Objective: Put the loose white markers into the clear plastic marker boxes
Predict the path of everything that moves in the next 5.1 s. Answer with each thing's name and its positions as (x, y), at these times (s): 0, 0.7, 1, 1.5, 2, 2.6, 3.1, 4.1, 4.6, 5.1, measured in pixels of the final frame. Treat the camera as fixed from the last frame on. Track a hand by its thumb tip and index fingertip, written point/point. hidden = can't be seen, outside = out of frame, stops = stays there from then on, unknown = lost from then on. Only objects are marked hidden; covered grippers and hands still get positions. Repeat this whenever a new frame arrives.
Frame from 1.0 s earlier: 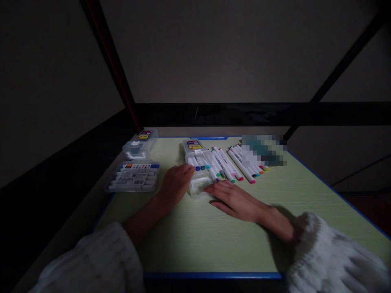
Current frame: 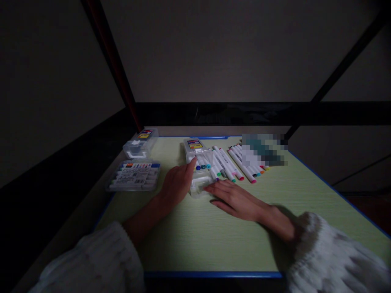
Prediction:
left hand: (189, 174)/(195, 161) (189, 175)/(195, 161) (190, 174)/(195, 161) (189, 175)/(196, 161) (189, 174)/(196, 161) (190, 174)/(198, 165) (193, 174)/(199, 170) (196, 179)/(198, 183) stops
right hand: (212, 204)/(202, 192) (213, 203)/(203, 192) (213, 204)/(202, 192) (213, 203)/(202, 192) (213, 203)/(202, 191) (213, 203)/(202, 191) (213, 203)/(202, 191) (214, 202)/(205, 191) (219, 191)/(215, 188) (234, 177)/(233, 175)

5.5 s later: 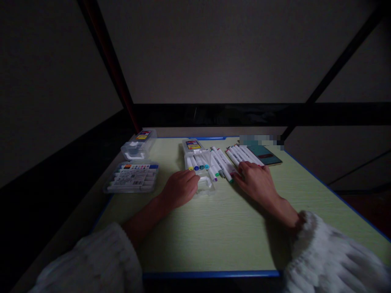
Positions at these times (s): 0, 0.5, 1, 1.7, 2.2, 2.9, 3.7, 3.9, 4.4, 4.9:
right hand: (236, 173)/(240, 173) (236, 173)/(242, 174) (234, 174)/(242, 173) (233, 173)/(240, 174) (233, 173)/(240, 175) (236, 170)/(243, 174) (238, 168)/(240, 165) (238, 167)/(240, 165) (239, 168)/(241, 167) (239, 170)/(239, 169)

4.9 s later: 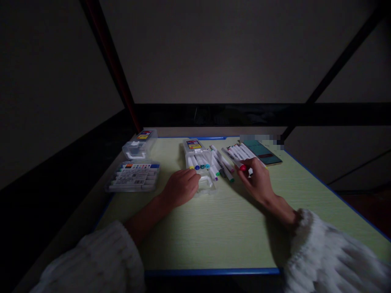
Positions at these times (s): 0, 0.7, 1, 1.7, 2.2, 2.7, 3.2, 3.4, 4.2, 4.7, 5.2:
white marker with red cap: (233, 159) (231, 158) (229, 158) (224, 158) (213, 169) (209, 174) (206, 177) (206, 177) (208, 182) stops
left hand: (196, 179)/(197, 183) (196, 179)/(201, 181) (196, 179)/(201, 179) (196, 179)/(208, 167) (196, 178)/(210, 164) (197, 179)/(208, 167) (200, 177)/(203, 172) (200, 177)/(202, 172) (202, 180)/(204, 176) (204, 182)/(207, 178) (204, 181)/(208, 176)
right hand: (239, 168)/(239, 167) (238, 171)/(238, 171) (239, 173)/(239, 172) (237, 176)/(239, 178) (235, 186)/(230, 188) (232, 190)/(229, 194) (230, 192)/(225, 196) (230, 192)/(224, 196) (229, 193)/(222, 193) (228, 193)/(221, 196) (224, 201)/(209, 197)

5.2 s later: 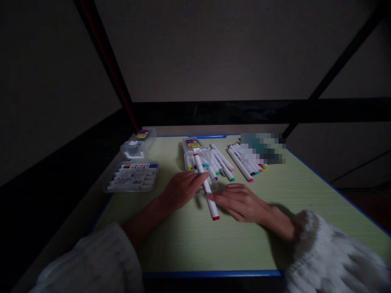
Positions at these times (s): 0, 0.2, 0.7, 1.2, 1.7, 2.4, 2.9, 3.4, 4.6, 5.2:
white marker with red cap: (206, 186) (206, 186) (208, 185) (209, 183) (210, 181) (210, 179) (211, 177) (211, 174) (212, 171) (212, 169)
left hand: (202, 182)/(206, 177) (202, 181)/(207, 177) (204, 182)/(209, 176) (201, 182)/(212, 170) (204, 184)/(212, 166) (202, 184)/(210, 167) (204, 184)/(209, 171) (202, 184)/(208, 179) (203, 185)/(213, 175) (205, 186)/(213, 173)
right hand: (222, 203)/(206, 199) (220, 204)/(205, 200) (217, 205)/(206, 202) (220, 202)/(208, 198) (218, 202)/(208, 195) (219, 199)/(209, 191) (219, 198)/(210, 188) (220, 194)/(210, 183) (220, 189)/(214, 181) (220, 188)/(212, 178)

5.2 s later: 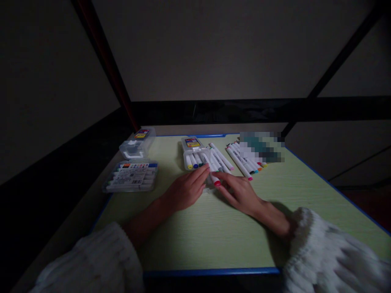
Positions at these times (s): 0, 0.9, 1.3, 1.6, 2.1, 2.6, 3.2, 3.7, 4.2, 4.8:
white marker with red cap: (210, 168) (210, 165) (209, 163) (209, 163) (208, 162) (207, 161) (206, 161) (206, 160) (205, 158) (204, 158)
right hand: (218, 187)/(211, 176) (219, 182)/(212, 172) (220, 180)/(216, 174) (220, 180)/(216, 173) (220, 180)/(214, 171) (220, 180)/(212, 169) (219, 181)/(210, 167) (218, 181)/(212, 171) (218, 181)/(210, 168) (216, 181)/(208, 165)

